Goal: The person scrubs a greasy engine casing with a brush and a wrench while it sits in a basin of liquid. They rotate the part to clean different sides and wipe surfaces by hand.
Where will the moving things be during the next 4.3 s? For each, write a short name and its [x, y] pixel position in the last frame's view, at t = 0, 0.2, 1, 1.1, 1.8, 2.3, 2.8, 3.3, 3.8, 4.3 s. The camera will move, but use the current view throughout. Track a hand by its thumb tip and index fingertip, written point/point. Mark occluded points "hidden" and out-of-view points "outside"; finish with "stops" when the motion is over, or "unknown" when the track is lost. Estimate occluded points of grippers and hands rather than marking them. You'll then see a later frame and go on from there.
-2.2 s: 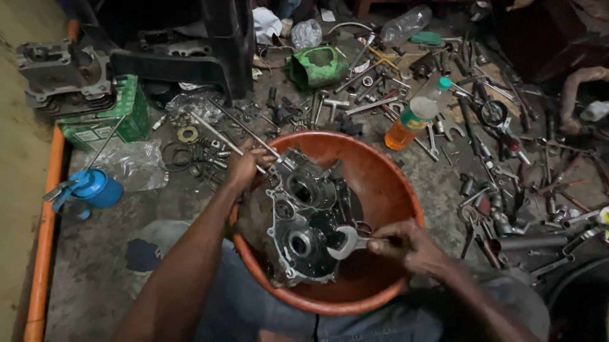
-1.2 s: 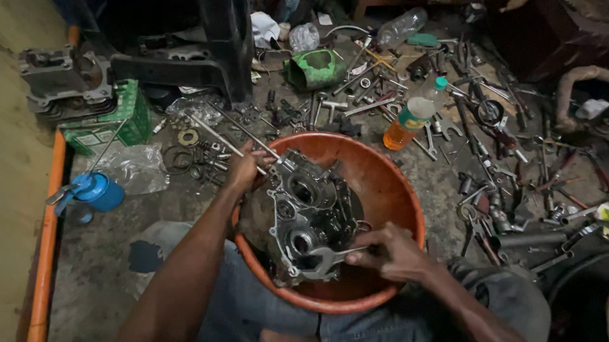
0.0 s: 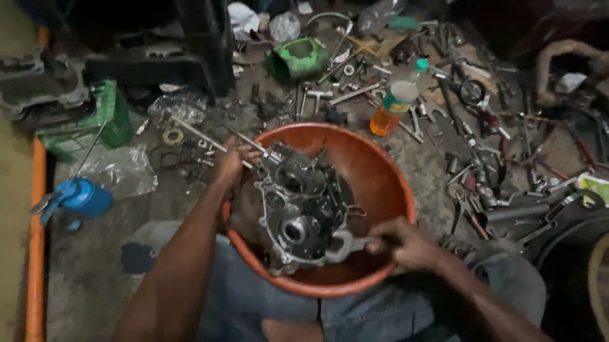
large silver open-ended wrench: [381, 243] [380, 238] [381, 241] [386, 235] [391, 224] stops
right hand: [371, 249]/[370, 237] [370, 246]/[371, 244] [371, 245]/[374, 241] [374, 238]/[376, 236] [378, 220]/[382, 226] [374, 223]/[374, 224] [372, 223]/[376, 223] [379, 234]/[374, 232] [377, 228]/[373, 223] [374, 222]/[372, 218]

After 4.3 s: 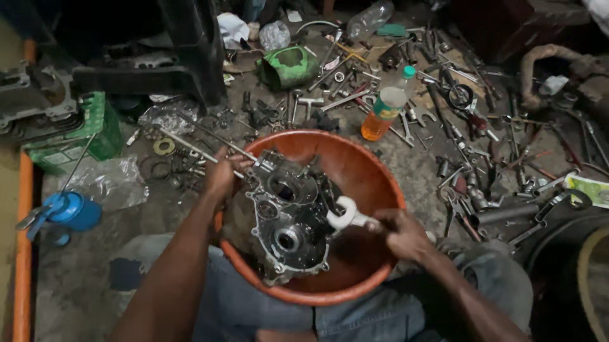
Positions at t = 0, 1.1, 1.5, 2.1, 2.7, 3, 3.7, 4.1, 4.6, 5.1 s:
large silver open-ended wrench: [383, 227] [384, 229] [383, 232] [381, 232] [384, 230] [379, 232] [376, 232] [397, 201] [381, 203] [381, 195]
right hand: [367, 226]/[366, 222] [371, 231]/[371, 228] [371, 233]/[372, 228] [371, 234]/[369, 226] [369, 234]/[372, 229] [366, 236]/[368, 225] [364, 233]/[364, 227] [385, 199]/[387, 200] [376, 204]/[373, 199] [375, 197]/[375, 197]

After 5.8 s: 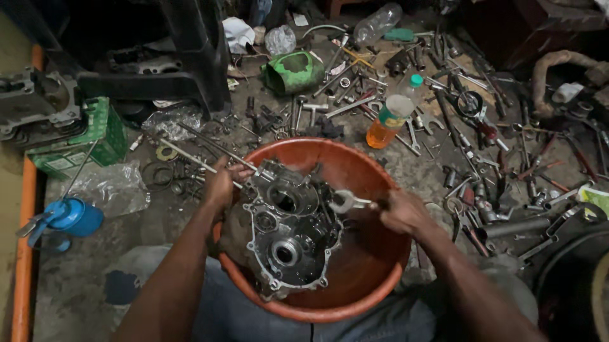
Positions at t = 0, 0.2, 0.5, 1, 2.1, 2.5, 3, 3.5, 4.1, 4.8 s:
large silver open-ended wrench: [384, 205] [386, 204] [389, 204] [391, 214] [371, 192] [375, 200] [379, 214] [380, 213] [379, 218] [375, 214]
right hand: [378, 208]/[377, 205] [385, 211]/[378, 204] [378, 203]/[377, 200] [381, 214]/[377, 213] [346, 191]/[363, 197] [353, 196]/[371, 201] [361, 206]/[375, 211] [362, 206]/[374, 210] [360, 211]/[361, 209] [356, 205]/[361, 205]

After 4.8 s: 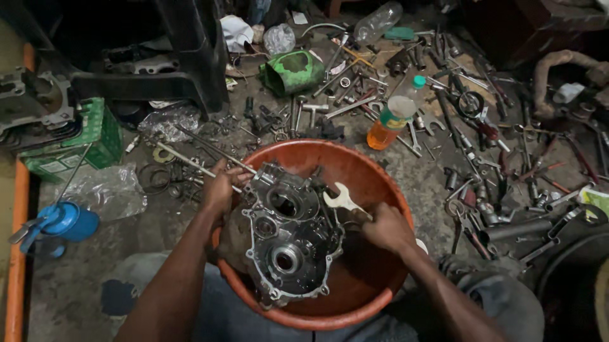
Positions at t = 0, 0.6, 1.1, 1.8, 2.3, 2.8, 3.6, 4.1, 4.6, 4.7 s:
large silver open-ended wrench: [377, 220] [382, 213] [384, 199] [374, 198] [365, 194] [352, 191] [345, 185] [320, 180] [395, 169] [398, 176]
left hand: [237, 180]/[223, 158] [238, 180]/[230, 157] [237, 182]/[226, 157] [238, 179]/[232, 156] [237, 182]/[236, 163] [239, 182]/[230, 160] [240, 182]/[227, 158] [243, 175]/[241, 155] [245, 179]/[236, 153] [246, 176]/[244, 157]
right hand: [357, 211]/[362, 211] [362, 201]/[369, 203] [365, 186]/[372, 183] [348, 193]/[361, 201] [341, 186]/[356, 195] [339, 179]/[345, 184] [328, 176]/[343, 186] [302, 172]/[320, 177] [377, 165]/[388, 156] [412, 174]/[420, 172]

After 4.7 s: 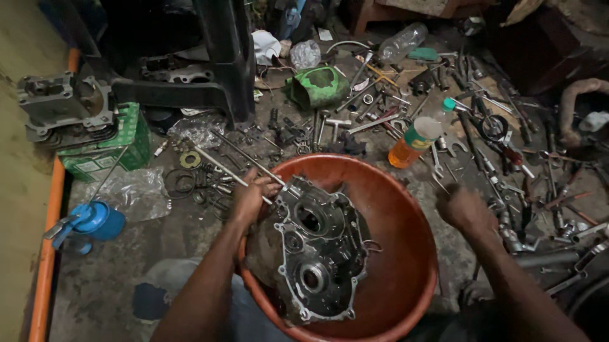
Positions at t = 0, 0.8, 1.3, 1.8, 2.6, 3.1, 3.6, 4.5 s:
large silver open-ended wrench: [425, 197] [445, 250] stops
small dark greasy scrubbing rag: hidden hidden hidden [321, 201] [336, 227] [336, 215] [330, 217] [341, 228]
left hand: [269, 188]/[268, 169] [269, 188]/[278, 163] [266, 182]/[275, 163] [271, 172]/[278, 161] [267, 185]/[275, 164] [269, 183]/[277, 163] stops
right hand: [437, 195]/[444, 193] [353, 236]/[360, 223] [372, 244]/[368, 237] [310, 208]/[321, 204] [331, 231]/[322, 223] [328, 218]/[328, 210] [339, 226]/[340, 217] [342, 235]/[330, 227]

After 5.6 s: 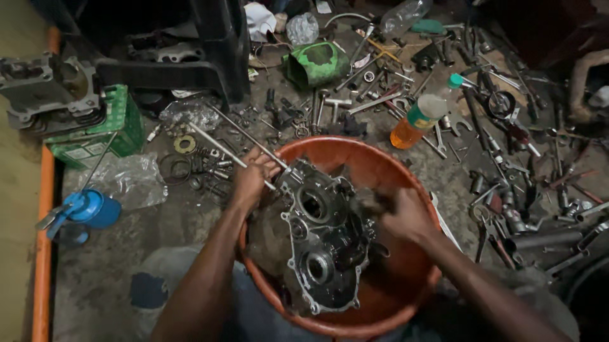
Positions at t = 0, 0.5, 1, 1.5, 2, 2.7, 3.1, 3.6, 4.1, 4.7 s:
small dark greasy scrubbing rag: [371, 202] [309, 241] [317, 277] [320, 238] hidden hidden hidden hidden hidden hidden
right hand: [372, 211]/[370, 206] [300, 242]/[308, 239] [314, 284]/[315, 277] [320, 256]/[311, 241] [328, 266]/[306, 254] [328, 256]/[304, 245] [339, 247]/[309, 237] [341, 254]/[324, 220] [334, 259]/[321, 230] [335, 253]/[316, 222]

